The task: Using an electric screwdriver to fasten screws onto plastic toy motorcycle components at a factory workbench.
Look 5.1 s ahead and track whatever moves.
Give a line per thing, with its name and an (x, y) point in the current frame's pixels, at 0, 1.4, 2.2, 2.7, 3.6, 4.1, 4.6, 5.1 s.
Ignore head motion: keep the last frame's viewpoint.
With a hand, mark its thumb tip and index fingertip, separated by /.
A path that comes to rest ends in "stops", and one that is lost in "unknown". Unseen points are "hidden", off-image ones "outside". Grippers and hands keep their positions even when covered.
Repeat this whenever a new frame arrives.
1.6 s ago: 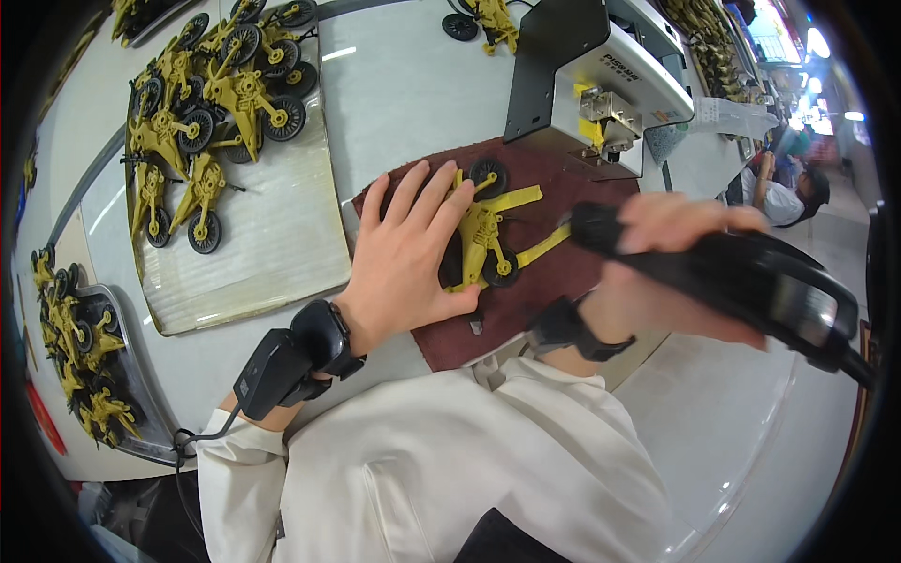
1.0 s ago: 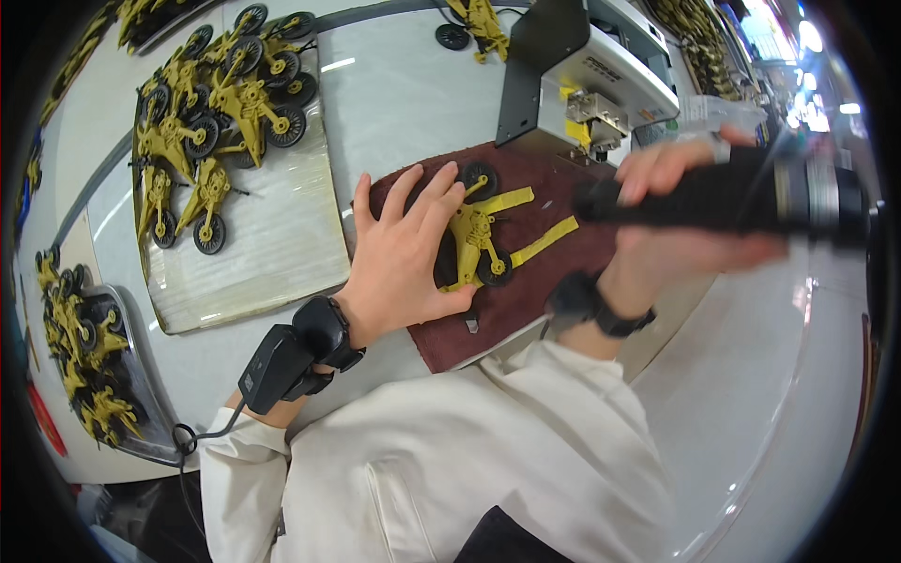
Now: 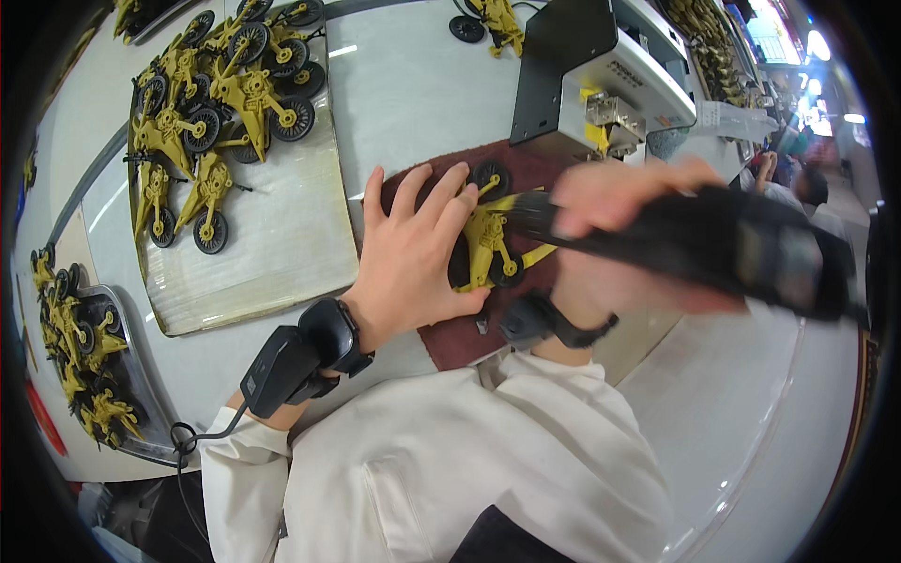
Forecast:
black electric screwdriver: (683, 242) (673, 149) (764, 172) (693, 331) (771, 227) (697, 322) (644, 352) (676, 332)
yellow toy motorcycle: (484, 235) (485, 237) (484, 237) (483, 237) (483, 236) (485, 238) (486, 236) (492, 255)
right hand: (741, 344)/(692, 170) (740, 235)/(630, 80) (818, 242)/(755, 122) (730, 407)/(716, 257) (816, 325)/(795, 164) (740, 400)/(716, 240) (657, 443)/(626, 270) (734, 404)/(711, 266)

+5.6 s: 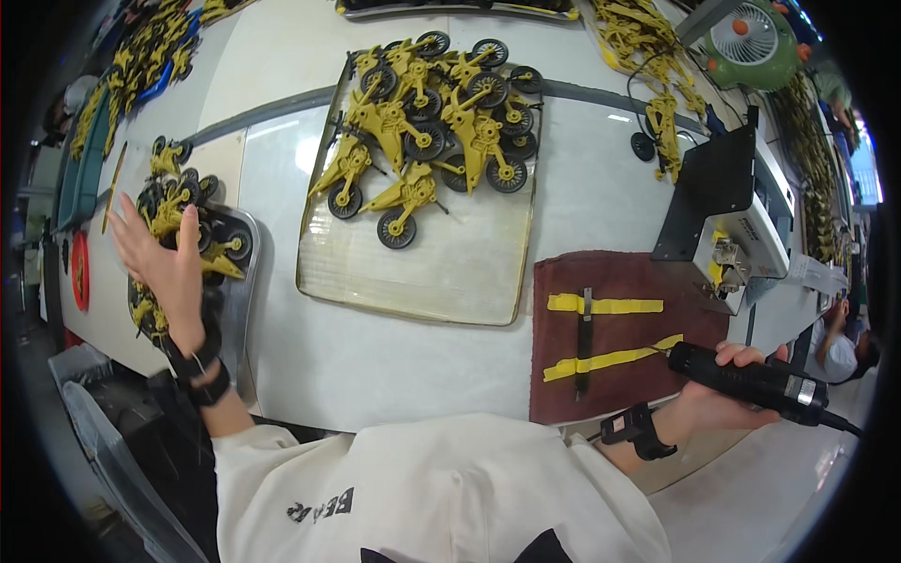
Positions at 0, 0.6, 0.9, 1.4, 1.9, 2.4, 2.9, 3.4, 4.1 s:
black electric screwdriver: (749, 381) (829, 345) (786, 362) (819, 321) (763, 412) (749, 391) (740, 385) (741, 366) (810, 316)
yellow toy motorcycle: (386, 127) (594, 315) (595, 320) (603, 330) (611, 330) (606, 330) stops
left hand: (198, 209)/(129, 188) (578, 355)/(632, 281) (583, 368)/(621, 305) (579, 366)/(632, 321) (583, 365)/(628, 309) (579, 367)/(622, 301) (583, 367)/(620, 298) (581, 368)/(620, 292) (579, 365)/(620, 289)
right hand: (781, 420)/(781, 342) (845, 403)/(850, 300) (811, 414)/(809, 313) (842, 368)/(829, 267) (789, 471)/(814, 354) (772, 443)/(783, 325) (751, 461)/(774, 326) (732, 449)/(748, 312) (841, 373)/(822, 271)

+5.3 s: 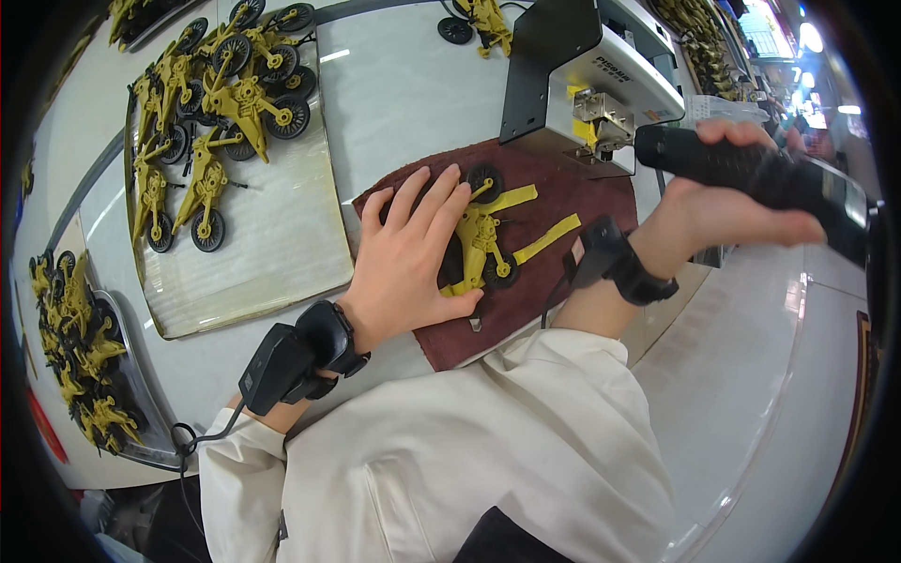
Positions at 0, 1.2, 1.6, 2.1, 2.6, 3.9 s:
black electric screwdriver: (753, 176) (651, 138) (732, 212) (724, 248) (664, 313) (743, 156)
right hand: (819, 260)/(779, 123) (724, 210)/(610, 75) (785, 321)/(764, 131) (782, 338)/(741, 168) (687, 407)/(681, 248) (810, 205)/(720, 99)

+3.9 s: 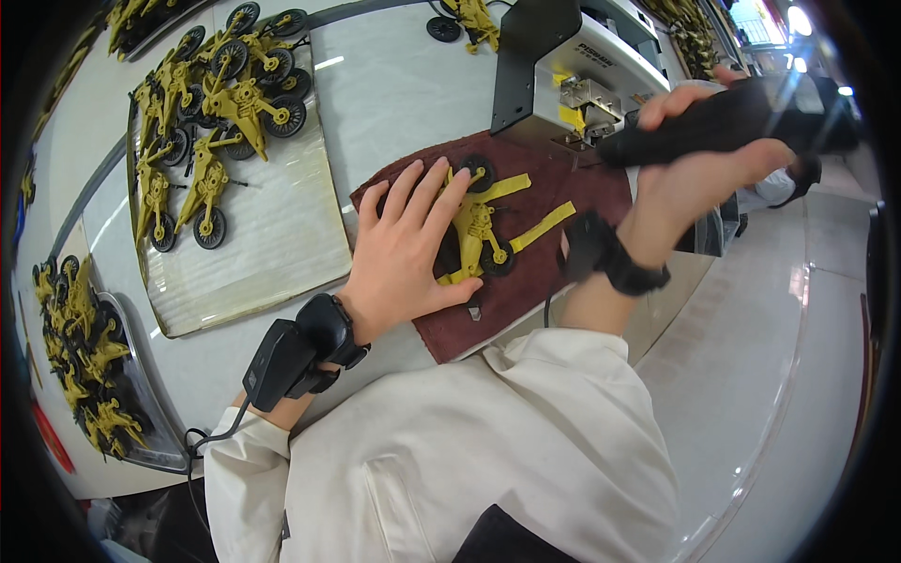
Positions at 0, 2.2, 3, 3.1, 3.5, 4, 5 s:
black electric screwdriver: (725, 124) (692, 225) (668, 205) (659, 198) (645, 192) (642, 186) (635, 184)
yellow toy motorcycle: (472, 228) (64, 394) (58, 329) (51, 356) (55, 370) (55, 370) hidden
yellow toy motorcycle: hidden hidden hidden hidden (62, 414) (68, 413) (59, 396)
left hand: (465, 279)/(468, 179) (79, 396)/(51, 411) (64, 334)/(44, 329) (59, 363)/(42, 364) (69, 406)/(57, 409) (54, 402)/(51, 393) (71, 420)/(63, 414)
right hand: (795, 163)/(698, 73) (755, 258)/(714, 168) (728, 219)/(676, 142) (721, 205)/(664, 132) (712, 199)/(652, 124) (707, 187)/(649, 124) (701, 182)/(642, 122)

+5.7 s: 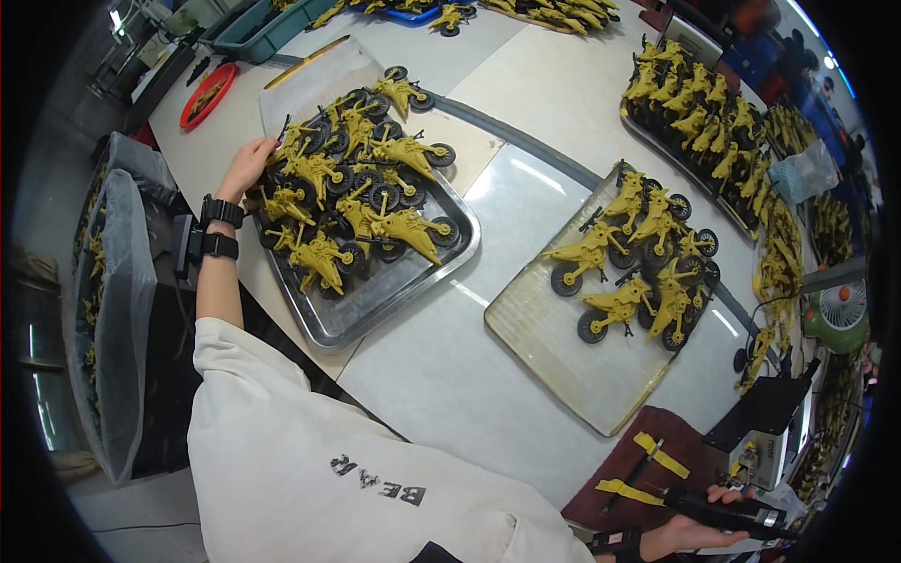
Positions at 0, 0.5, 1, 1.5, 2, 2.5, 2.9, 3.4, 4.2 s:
black electric screwdriver: (725, 512) (727, 514) (728, 510) (724, 531) (727, 516) (722, 532) (727, 514) stops
yellow toy motorcycle: (400, 93) (400, 93) (400, 93) (390, 69) (341, 124) stops
yellow toy motorcycle: (408, 152) (408, 152) (408, 152) (408, 152) (408, 152) (353, 81) (283, 141) (280, 151) (271, 158)
left hand: (276, 142)/(276, 145) (265, 136)/(274, 136) (261, 125)/(250, 113) (399, 91)/(383, 47) (356, 82)/(337, 37) (352, 86)/(373, 58) (272, 153)/(276, 126) (270, 135)/(276, 123) (275, 182)/(243, 155)
right hand: (747, 527)/(754, 486) (748, 528)/(753, 488) (751, 524)/(755, 483) (742, 553)/(742, 509) (749, 536)/(743, 495) (738, 555)/(739, 514) (749, 536)/(749, 494) stops

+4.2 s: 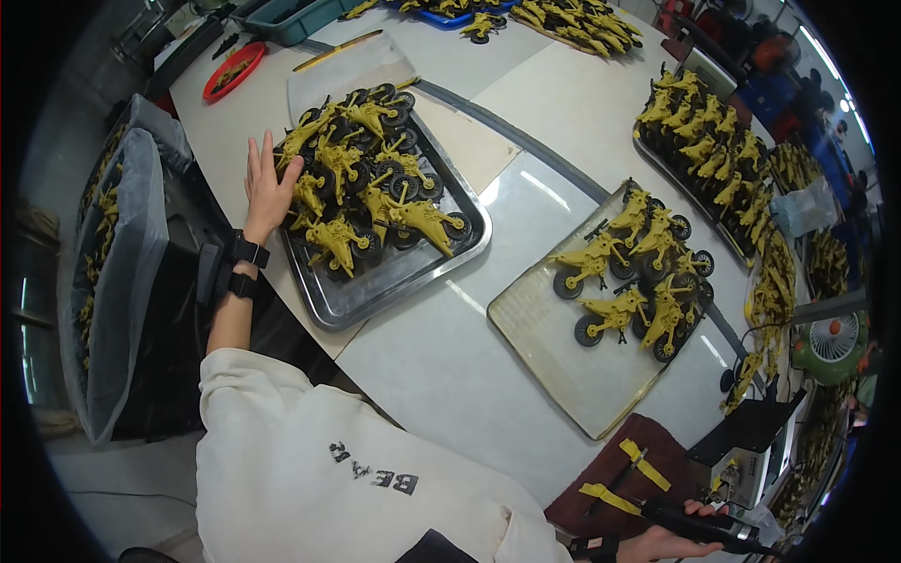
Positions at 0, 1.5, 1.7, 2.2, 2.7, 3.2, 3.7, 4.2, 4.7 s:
black electric screwdriver: (701, 526) (698, 527) (697, 527) (696, 529) (696, 527) (697, 525) (696, 528) (693, 526) (684, 545)
left hand: (298, 162)/(269, 132) (282, 200)/(280, 141) (281, 197)/(278, 142) (300, 210)/(308, 153) (305, 200)/(301, 160) (328, 265)/(295, 215) (314, 261)/(296, 211) (317, 253)/(308, 208) (366, 266)/(427, 182)
right hand: (728, 545)/(728, 507) (720, 538)/(725, 505) (719, 539)/(724, 504) (719, 541)/(724, 505) (719, 539)/(723, 503) (718, 535)/(722, 501) (714, 536)/(718, 504) (714, 538)/(718, 505) outside/(714, 525)

